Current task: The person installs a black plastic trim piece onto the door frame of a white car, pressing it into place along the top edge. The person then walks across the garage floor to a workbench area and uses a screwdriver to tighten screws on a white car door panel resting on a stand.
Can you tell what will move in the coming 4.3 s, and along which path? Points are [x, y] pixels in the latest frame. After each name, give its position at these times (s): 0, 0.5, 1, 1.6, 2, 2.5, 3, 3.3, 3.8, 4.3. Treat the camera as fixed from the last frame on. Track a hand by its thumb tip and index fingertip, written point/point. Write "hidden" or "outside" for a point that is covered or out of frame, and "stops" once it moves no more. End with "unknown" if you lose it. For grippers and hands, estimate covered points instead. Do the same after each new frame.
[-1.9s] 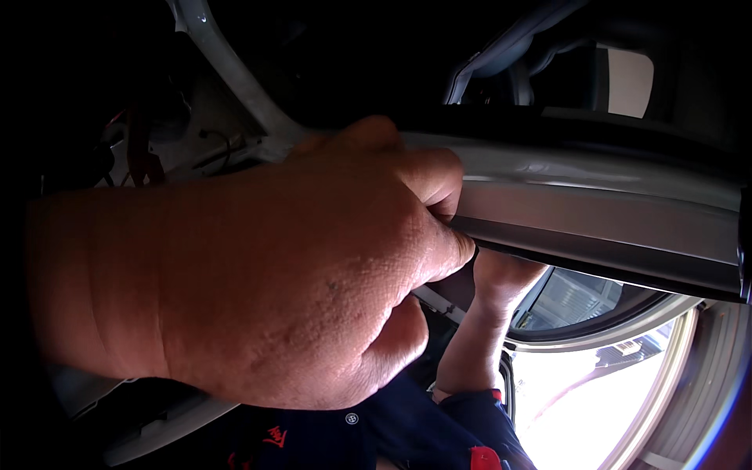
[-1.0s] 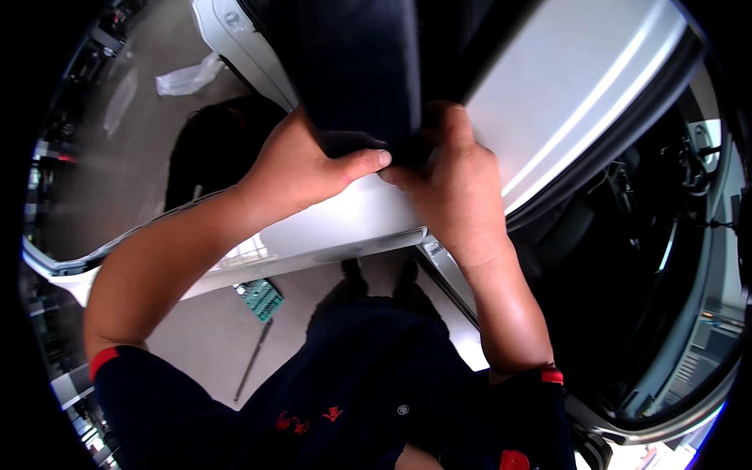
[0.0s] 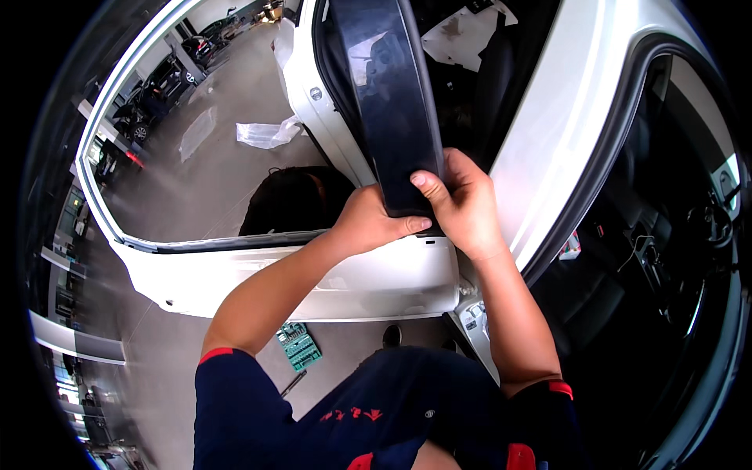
black plastic pillar trim: [388, 82] [414, 50] [410, 117] [400, 76] [408, 66] [425, 67] [439, 58] [449, 58] [423, 34] [430, 59]
left hand: [427, 229]/[415, 202] [439, 234]/[424, 193] [435, 227]/[425, 196] [434, 219]/[421, 191] [422, 84]/[411, 76] [434, 81]/[423, 77] [438, 77]/[426, 76] [451, 87]/[432, 84] [434, 50]/[433, 54] outside
right hand: [410, 180]/[425, 167] [305, 123]/[308, 45] [292, 53]/outside outside outside outside outside unknown

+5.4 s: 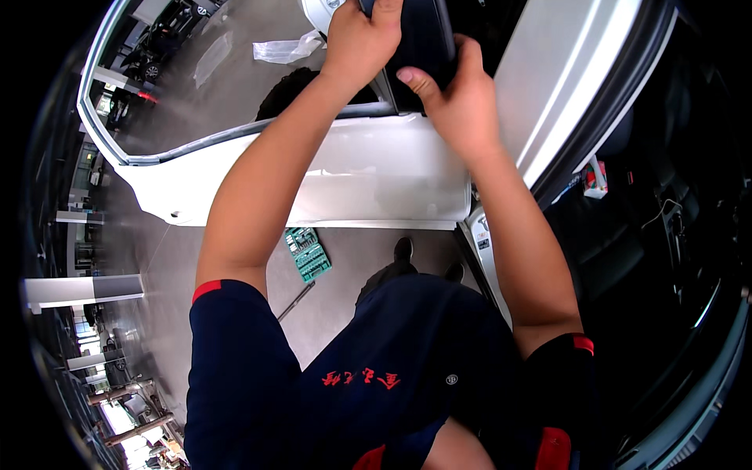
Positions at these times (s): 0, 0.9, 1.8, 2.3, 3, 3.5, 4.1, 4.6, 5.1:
black plastic pillar trim: [417, 18] outside outside outside outside outside outside outside outside
left hand: outside [414, 113]/[447, 84] [423, 145]/[448, 101] [431, 144]/[454, 105] [433, 142]/[448, 114] [432, 147]/[447, 119] [427, 115]/[443, 87] unknown
right hand: [397, 76]/[451, 44] [459, 54]/[518, 23] unknown

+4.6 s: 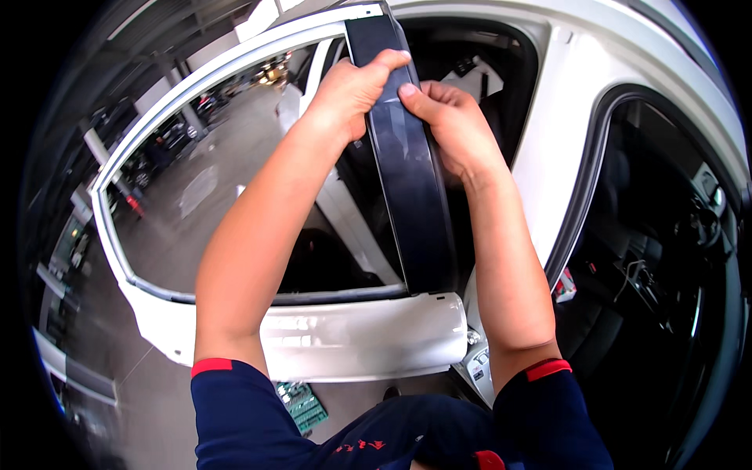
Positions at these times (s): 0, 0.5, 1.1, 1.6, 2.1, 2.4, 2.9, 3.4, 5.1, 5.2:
black plastic pillar trim: [407, 153] [382, 159] [387, 155] [398, 155] [398, 158] [401, 159] [410, 153] [406, 163] [423, 205] [422, 206]
left hand: [407, 50]/[401, 66] [377, 35]/[376, 52] [368, 17]/[374, 37] [368, 18]/[385, 37] [369, 28]/[387, 42] [398, 53]/[393, 69] [397, 41]/[403, 63] [390, 42]/[402, 69] [402, 275]/[397, 265] [402, 277]/[397, 268]
right hand: [405, 85]/[399, 102] [376, 58]/[375, 69] [376, 11]/[373, 27] [373, 17]/[367, 30] [378, 56]/[377, 64] [388, 106]/[390, 106] [406, 157]/[405, 156] [420, 198]/[418, 204] [457, 297]/[457, 282] [457, 297]/[456, 282]

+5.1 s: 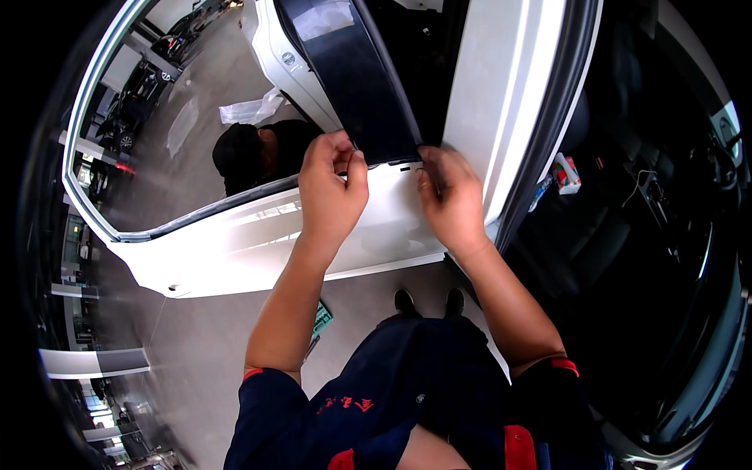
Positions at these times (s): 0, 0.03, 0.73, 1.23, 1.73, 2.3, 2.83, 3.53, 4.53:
black plastic pillar trim: [347, 53] [346, 54] [331, 12] [331, 12] [331, 12] hidden hidden hidden hidden
left hand: [355, 148]/[348, 138] [356, 151]/[349, 142] [353, 154]/[346, 159] [347, 272]/[344, 269] [342, 405]/[345, 407] [347, 430]/[352, 429] [282, 447]/[287, 445] [253, 446]/[255, 443] [215, 456]/[217, 456]
right hand: [427, 172]/[426, 153] [427, 171]/[425, 153] [422, 171]/[418, 165] [423, 265]/[415, 267] [426, 298]/[425, 300] [284, 319]/[285, 321] [260, 337]/[263, 337] [175, 397]/[177, 399] [147, 444]/[147, 445]

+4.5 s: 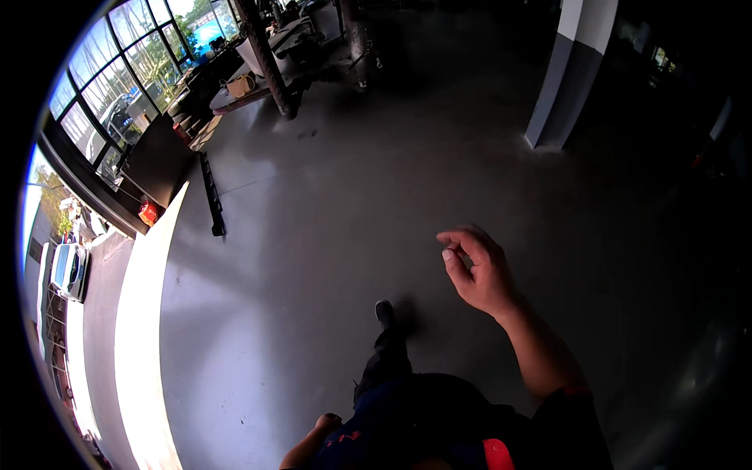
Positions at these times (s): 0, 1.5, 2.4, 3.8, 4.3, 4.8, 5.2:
left hand: [343, 424]/[342, 424] [386, 65]/[387, 68] [387, 55]/[386, 59] [376, 16]/[376, 17] [377, 24]/[377, 26] [363, 9]/[363, 11] [367, 13]/[368, 14]
right hand: [448, 251]/[444, 237] [483, 119]/[480, 122] [443, 51]/[444, 51] [423, 27]/[424, 29] [404, 9]/[402, 9] [400, 12]/[401, 12] [386, 2]/[386, 3]

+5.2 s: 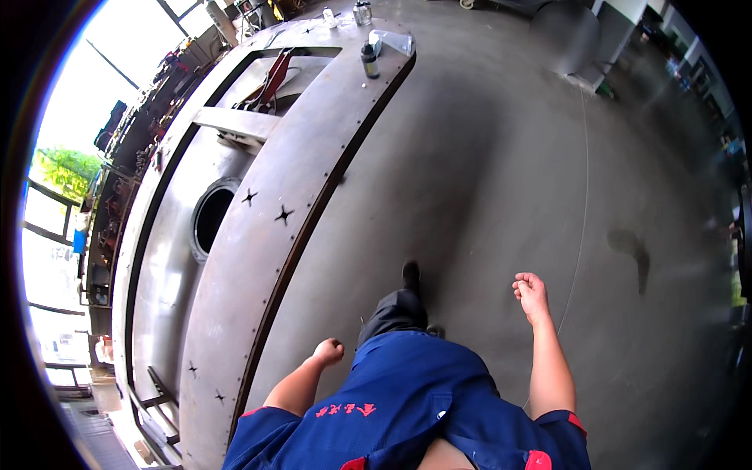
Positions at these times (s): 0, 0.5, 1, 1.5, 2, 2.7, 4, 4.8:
left hand: [343, 350]/[345, 353] [394, 131]/[393, 135] [401, 122]/[400, 131] [412, 35]/[411, 40] [396, 26]/[393, 31] [360, 1]/[361, 3] outside outside
right hand: [520, 282]/[516, 280] [528, 273]/[526, 278] [514, 78]/[512, 78] [505, 61]/[506, 62] [470, 21]/[470, 22] outside outside outside

